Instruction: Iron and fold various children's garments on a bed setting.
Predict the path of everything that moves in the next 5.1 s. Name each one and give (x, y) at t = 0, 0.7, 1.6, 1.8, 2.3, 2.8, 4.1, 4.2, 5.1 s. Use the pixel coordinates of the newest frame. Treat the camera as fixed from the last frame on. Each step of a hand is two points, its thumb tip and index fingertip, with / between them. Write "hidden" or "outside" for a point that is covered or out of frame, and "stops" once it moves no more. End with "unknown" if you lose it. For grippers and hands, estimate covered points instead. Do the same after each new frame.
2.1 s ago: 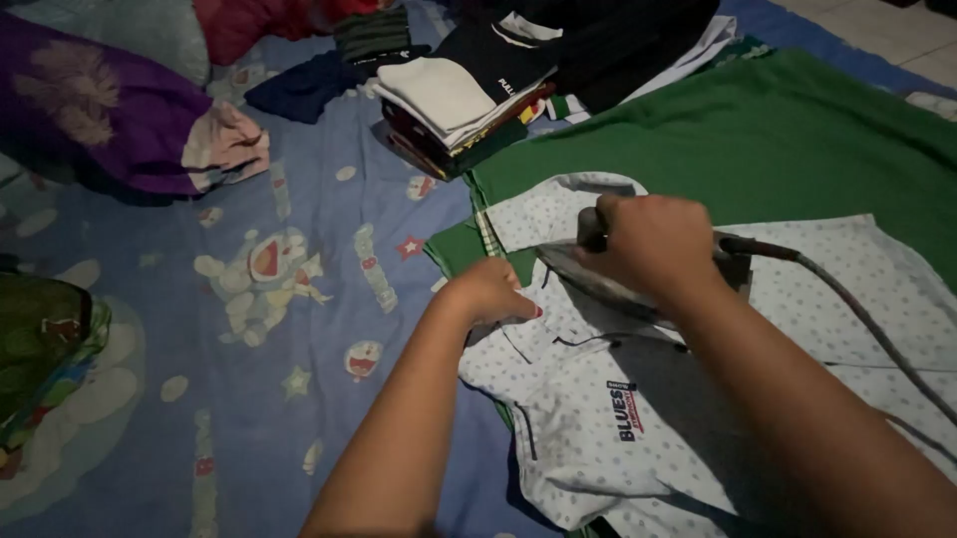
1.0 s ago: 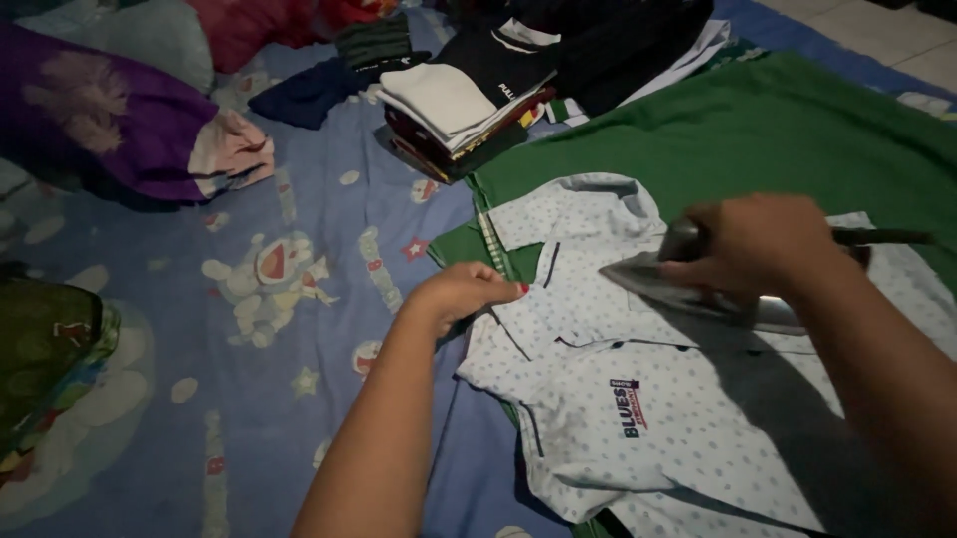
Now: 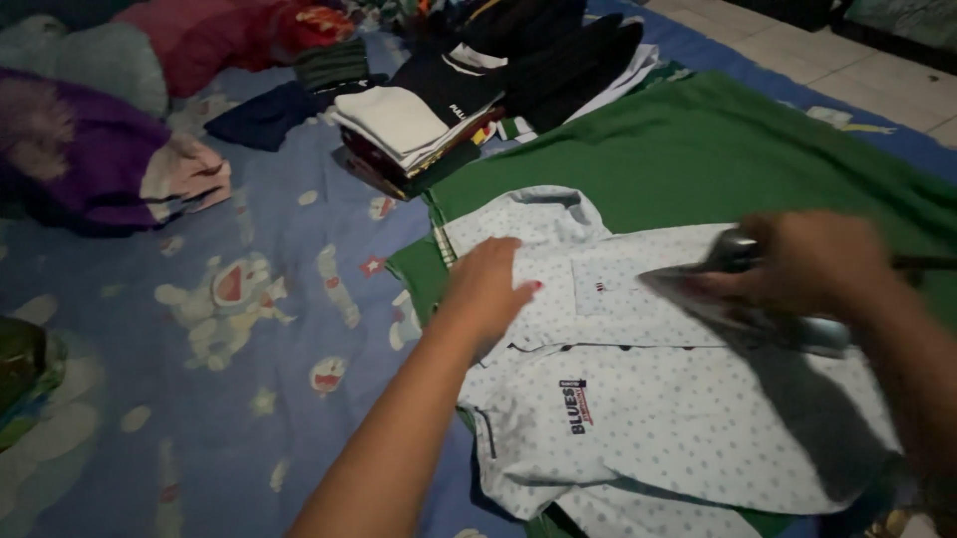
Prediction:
electric iron with black handle: (752, 296) (735, 257) (876, 289) (937, 303) (732, 332) (760, 320) (755, 293) (759, 296) (738, 258)
left hand: (534, 291)/(518, 242) (560, 315)/(529, 250) (558, 319)/(528, 252) (558, 320)/(528, 252) (552, 321)/(525, 255) (549, 323)/(526, 255) (530, 351)/(503, 254) (529, 352)/(503, 255) (396, 277)/(404, 267)
right hand: (706, 291)/(751, 257) (692, 250)/(719, 196) (846, 253)/(932, 249) (900, 261)/outside (697, 329)/(712, 282) (714, 327)/(734, 278) (707, 258)/(760, 233) (713, 265)/(771, 238) (735, 257)/(761, 227)

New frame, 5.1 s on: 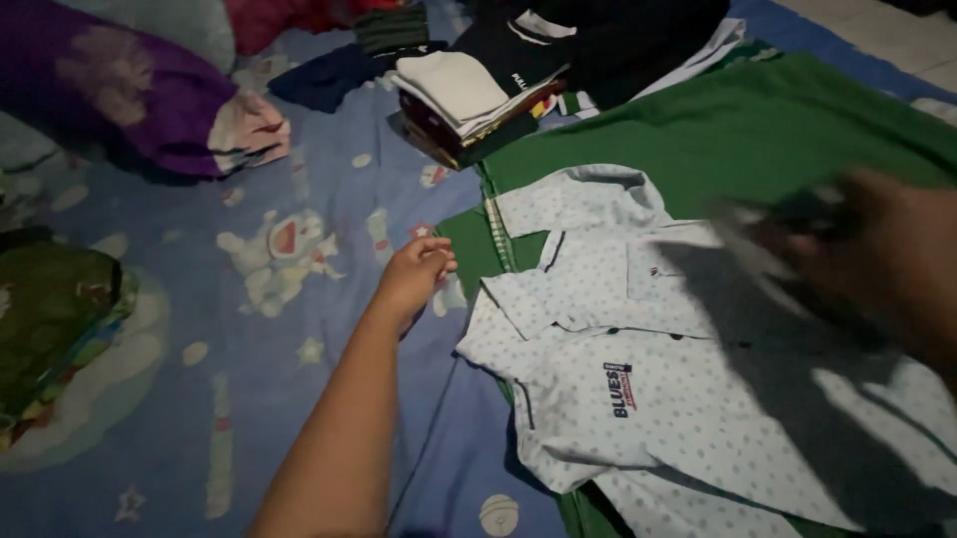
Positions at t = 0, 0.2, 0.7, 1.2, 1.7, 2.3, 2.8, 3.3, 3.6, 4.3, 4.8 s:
electric iron with black handle: (808, 262) (612, 300) (583, 330) (581, 369) (577, 390) (784, 303) outside outside stops
white dotted child's shirt: (703, 344) (703, 344) (703, 344) (703, 344) (703, 344) (703, 344) (703, 344) (722, 347) (735, 349) (712, 319) (710, 313)
left hand: (444, 253)/(451, 244) (445, 260)/(447, 252) (454, 267)/(457, 253) (461, 264)/(465, 252) (462, 267)/(468, 252) (620, 313)/(607, 253) (610, 316)/(604, 260) (599, 410)/(612, 387) (623, 493)/(640, 472) (563, 290)/(535, 321) (546, 336)/(532, 308)
right hand: (804, 260)/(837, 230) (581, 300)/(612, 244) (533, 310)/(562, 284) (530, 358)/(554, 325) (535, 390)/(549, 349) (744, 271)/(787, 271) outside (928, 504)/(917, 485) (908, 425)/(906, 415) (914, 361)/(910, 378) (902, 351)/(935, 360)

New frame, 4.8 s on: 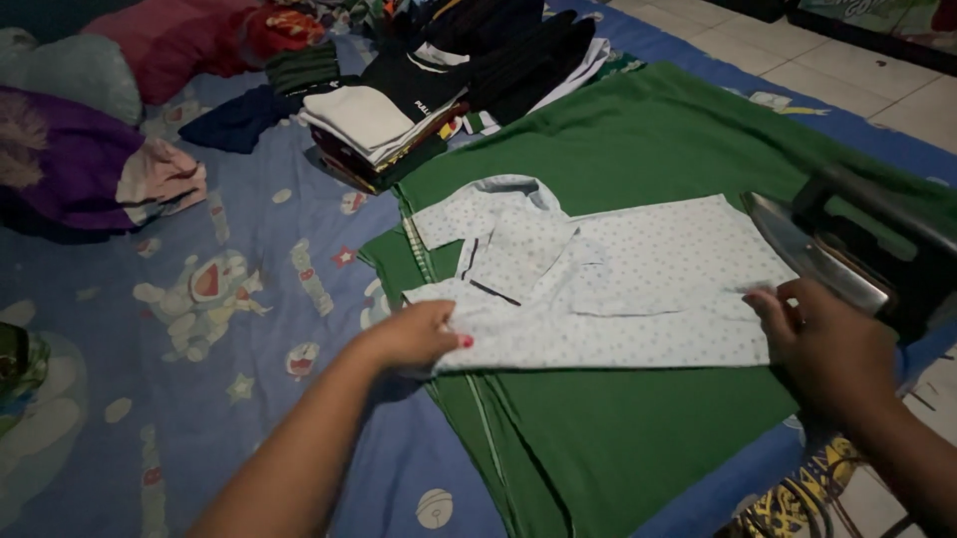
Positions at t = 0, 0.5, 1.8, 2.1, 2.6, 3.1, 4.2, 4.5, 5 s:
electric iron with black handle: (845, 247) (845, 247) (803, 236) (704, 343) (688, 321) (620, 341) (775, 255) (824, 228) (824, 228)
white dotted child's shirt: (598, 294) (605, 291) (611, 298) (600, 294) (595, 296) (606, 292) (608, 299) (603, 325) (601, 311)
left hand: (466, 338)/(452, 314) (576, 356)/(575, 341) (473, 342)/(444, 317) (459, 354)/(442, 350) (451, 353)/(431, 361) (450, 360)/(448, 342) (466, 329)/(444, 351) (471, 322)/(458, 331) (473, 330)/(456, 325)
right hand: (751, 304)/(778, 307) (629, 390)/(610, 347) (759, 244)/(780, 202) (685, 339)/(689, 283) (663, 332)/(684, 285) (601, 360)/(608, 312) unknown

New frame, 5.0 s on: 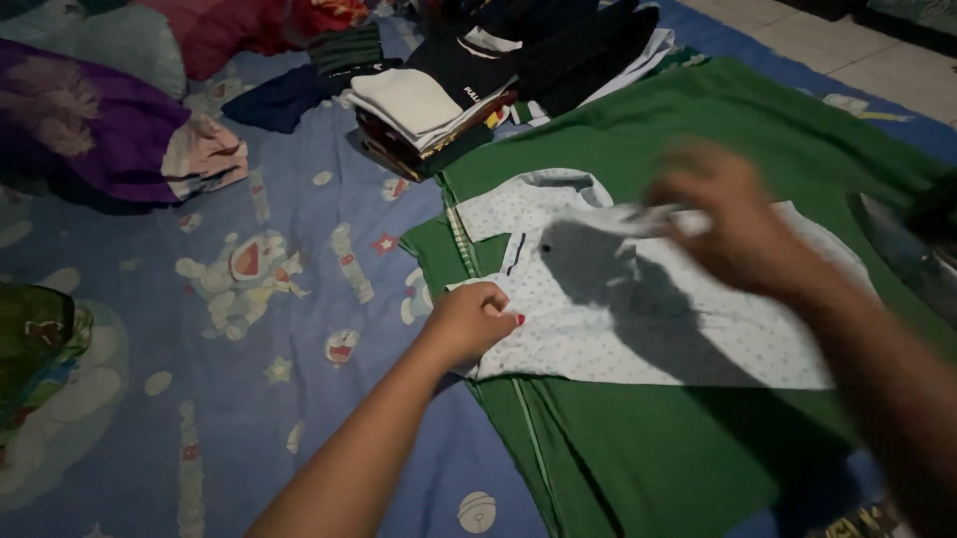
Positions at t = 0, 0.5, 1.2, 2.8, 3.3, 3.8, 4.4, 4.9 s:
electric iron with black handle: (917, 244) (917, 244) (917, 244) (917, 244) (917, 244) (857, 263) (772, 291) (770, 289)
white dotted child's shirt: (658, 314) (653, 301) (655, 287) (664, 325) (665, 319) (668, 318) (658, 337) (651, 325)
left hand: (517, 324)/(499, 317) (510, 330)/(527, 314) (633, 326)/(631, 273) (513, 317)/(517, 302) (517, 328)/(521, 313) stops
right hand: (669, 230)/(655, 214) (832, 293)/(811, 292) (670, 323)/(657, 266) (799, 341)/(774, 314) (786, 280)/(790, 241) unknown

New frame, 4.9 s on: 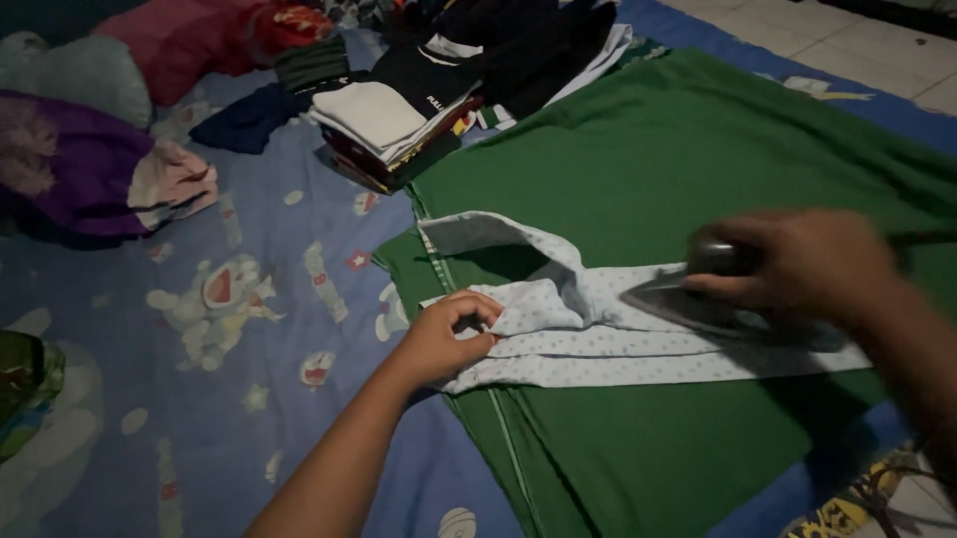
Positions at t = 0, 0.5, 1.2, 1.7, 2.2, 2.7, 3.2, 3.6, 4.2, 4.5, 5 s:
electric iron with black handle: (733, 294) (767, 288) (913, 220) (913, 220) (913, 220) (913, 220) (913, 220) (913, 220) (777, 284) (687, 326) (707, 304)
left hand: (491, 343)/(493, 330) (496, 341)/(494, 329) (476, 307)/(489, 304) (495, 335)/(500, 312) (509, 352)/(513, 334) (509, 295)/(501, 291) (650, 321)/(637, 268) (599, 328)/(562, 269) (492, 278)/(476, 282) (495, 278)/(473, 302) (492, 296)/(472, 300)
right hand: (699, 292)/(712, 241) (709, 262)/(736, 233) (684, 197)/(699, 159) (658, 217)/(618, 207) (805, 372)/(780, 373) (829, 274)/(842, 270) (670, 315)/(660, 257) (827, 213)/(836, 191) unknown

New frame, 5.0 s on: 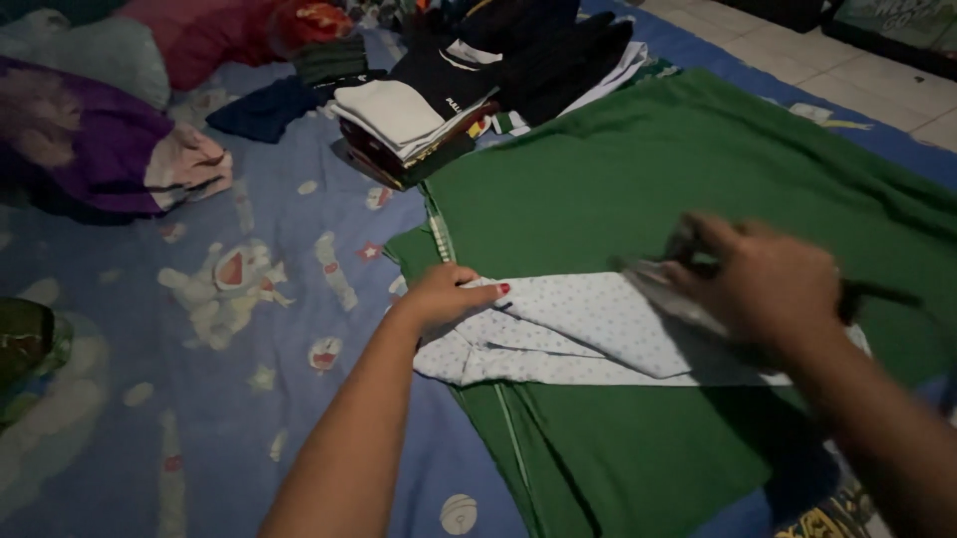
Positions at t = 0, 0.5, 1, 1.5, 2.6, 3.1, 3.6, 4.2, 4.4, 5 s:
electric iron with black handle: (718, 296) (705, 315) (626, 303) (676, 303) (594, 314) (618, 320) (646, 313) (897, 262) (943, 244) (943, 244)
white dotted child's shirt: (636, 329) (630, 334) (632, 345) (631, 333) (609, 339) (603, 344) (639, 326) (639, 326) (639, 326) (647, 307)
left hand: (497, 293)/(477, 296) (494, 287)/(472, 302) (489, 289)/(472, 299) (486, 285)/(477, 295) (469, 285)/(468, 285) (472, 283)/(465, 283) (559, 323)/(544, 271) (563, 328)/(546, 272) (591, 331)/(573, 271) (673, 382)/(667, 299)
right hand: (665, 282)/(689, 225) (683, 306)/(687, 256) (587, 302)/(594, 248) (636, 293)/(658, 249) (571, 307)/(594, 265) (585, 292)/(627, 264) (621, 286)/(664, 263) (884, 239)/(932, 190) (841, 267)/(891, 251) (807, 273)/(819, 275)

